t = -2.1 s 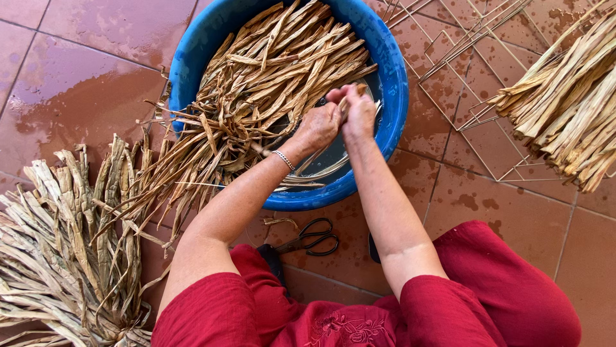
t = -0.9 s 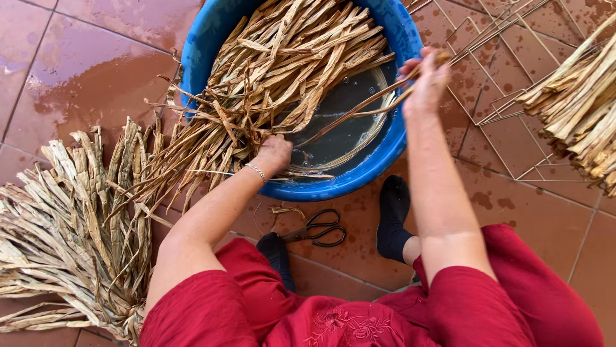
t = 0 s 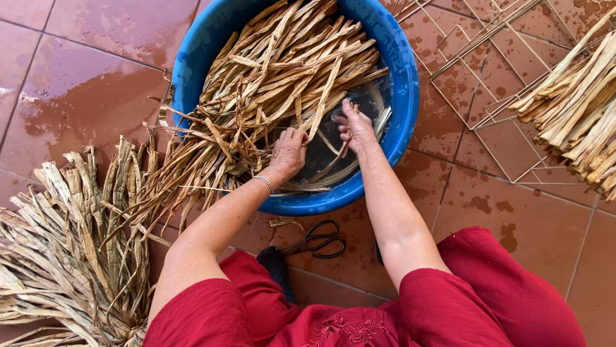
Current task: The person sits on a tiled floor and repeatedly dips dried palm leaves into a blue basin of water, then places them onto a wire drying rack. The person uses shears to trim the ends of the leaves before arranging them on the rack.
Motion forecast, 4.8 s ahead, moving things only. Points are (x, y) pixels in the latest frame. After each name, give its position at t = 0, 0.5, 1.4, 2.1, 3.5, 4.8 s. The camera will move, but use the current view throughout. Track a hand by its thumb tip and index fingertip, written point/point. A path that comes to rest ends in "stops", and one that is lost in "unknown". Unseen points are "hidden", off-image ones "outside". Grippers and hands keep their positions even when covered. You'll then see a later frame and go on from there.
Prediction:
bunch of wet palm leaves: (345, 147) (342, 147) (337, 135) (369, 115) (334, 133) (348, 116)
left hand: (304, 145)/(306, 136) (262, 113)/(284, 97) (332, 102)/(334, 95) (350, 130)/(343, 134) (305, 161)/(307, 159) (340, 126)/(335, 130)
right hand: (342, 98)/(340, 106) (334, 104)/(337, 105) (340, 98)/(333, 92) (435, 44)/(431, 45) (364, 88)/(358, 93) (385, 54)/(378, 60)

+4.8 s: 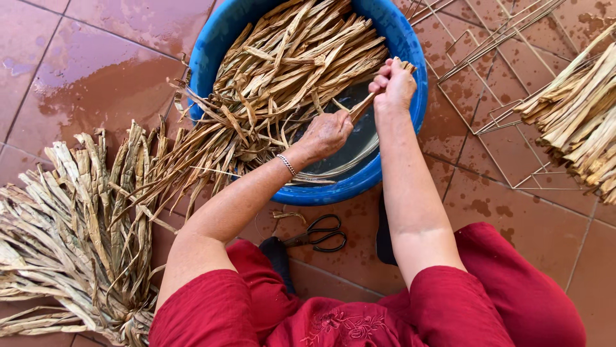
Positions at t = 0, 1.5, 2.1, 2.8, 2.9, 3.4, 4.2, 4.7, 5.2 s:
bunch of wet palm leaves: (358, 110) (345, 145) (343, 153) (346, 148) (345, 150) (345, 151) (376, 111) (392, 125) (374, 126)
left hand: (350, 119)/(344, 123) (317, 107)/(316, 94) (307, 154)/(303, 141) (342, 117)/(338, 118) (344, 121)/(342, 121) (351, 116)/(347, 126) (359, 127)/(351, 133) (325, 164)/(317, 169) (285, 161)/(277, 161)
right hand: (397, 53)/(390, 57) (372, 89)/(366, 93) (364, 98)/(368, 101) (346, 98)/(344, 101) (346, 99)/(341, 102) (350, 93)/(346, 100) (422, 45)/(419, 48) (481, 62)/(478, 62) (453, 60)/(440, 66)

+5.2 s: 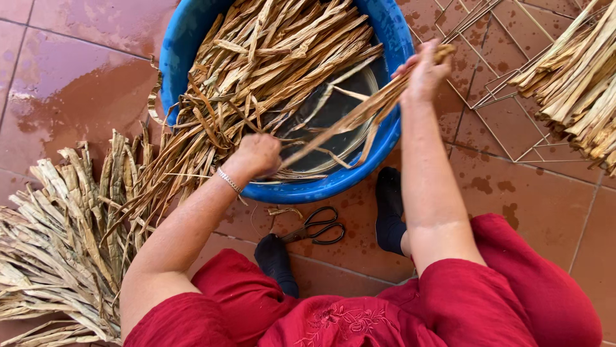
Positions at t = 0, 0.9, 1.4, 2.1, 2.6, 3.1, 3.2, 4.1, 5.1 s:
bunch of wet palm leaves: (361, 114) (334, 133) (333, 133) (344, 120) (374, 105) (337, 132) (330, 141) (335, 141) (326, 141)
left hand: (273, 158)/(265, 158) (296, 153)/(303, 149) (327, 99)/(328, 101) (327, 117)/(323, 123) (306, 149)/(300, 153) (299, 111)/(302, 106) (301, 102)/(302, 95) (320, 127)/(313, 106) (340, 95)/(334, 99)
right hand: (439, 35)/(426, 42) (348, 72)/(351, 72) (330, 89)/(331, 84) (370, 59)/(371, 66) (459, 31)/(455, 39) (360, 67)/(368, 67) (337, 78)/(346, 78) (337, 84)/(341, 89) (345, 72)/(338, 77)

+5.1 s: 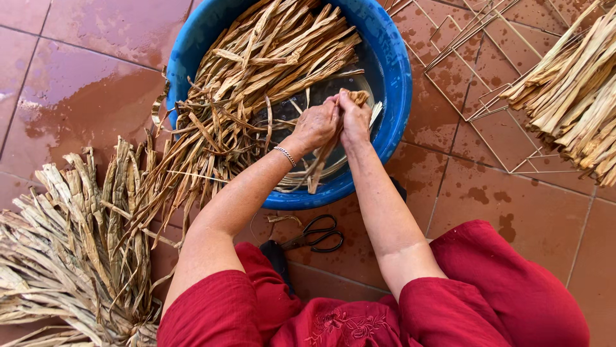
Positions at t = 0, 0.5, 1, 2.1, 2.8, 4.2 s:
bunch of wet palm leaves: (325, 149) (364, 110) (375, 121) (337, 145) (333, 149) (329, 149)
left hand: (339, 106)/(333, 110) (348, 127)/(341, 130) (315, 159)/(308, 162) (312, 124)/(313, 121) (327, 114)/(321, 108) (329, 100)/(326, 107)
right hand: (343, 83)/(337, 88) (416, 55)/(408, 60) (456, 53)/(449, 61) (353, 90)/(355, 88) (326, 97)/(332, 97) (320, 96)/(324, 99)

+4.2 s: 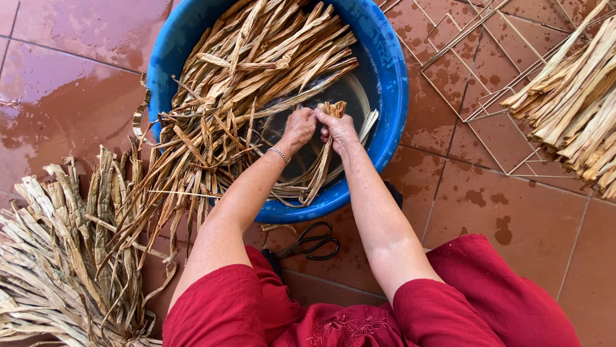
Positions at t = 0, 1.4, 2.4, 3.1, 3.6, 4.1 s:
bunch of wet palm leaves: (322, 159) (328, 145) (391, 98) (419, 49) (420, 42) (377, 38)
left hand: (322, 106)/(318, 113) (334, 113)/(331, 123) (335, 142)/(329, 143) (294, 125)/(293, 130) (282, 116)/(289, 122) (280, 104)/(280, 116)
right hand: (312, 104)/(316, 106) (344, 80)/(339, 85) unknown

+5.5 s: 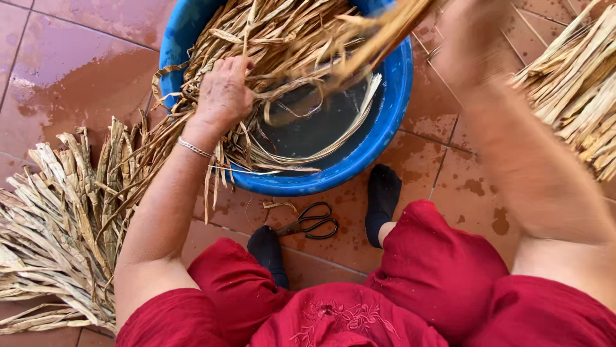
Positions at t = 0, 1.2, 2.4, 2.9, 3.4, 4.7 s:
bunch of wet palm leaves: (385, 37) (349, 48) (196, 109) outside outside (559, 13)
left hand: (247, 90)/(255, 67) (369, 67)/(364, 40) (70, 27)/(78, 28) unknown
right hand: (384, 18)/(394, 16) (367, 0)/outside (288, 142)/(283, 139) (420, 34)/(408, 38) unknown

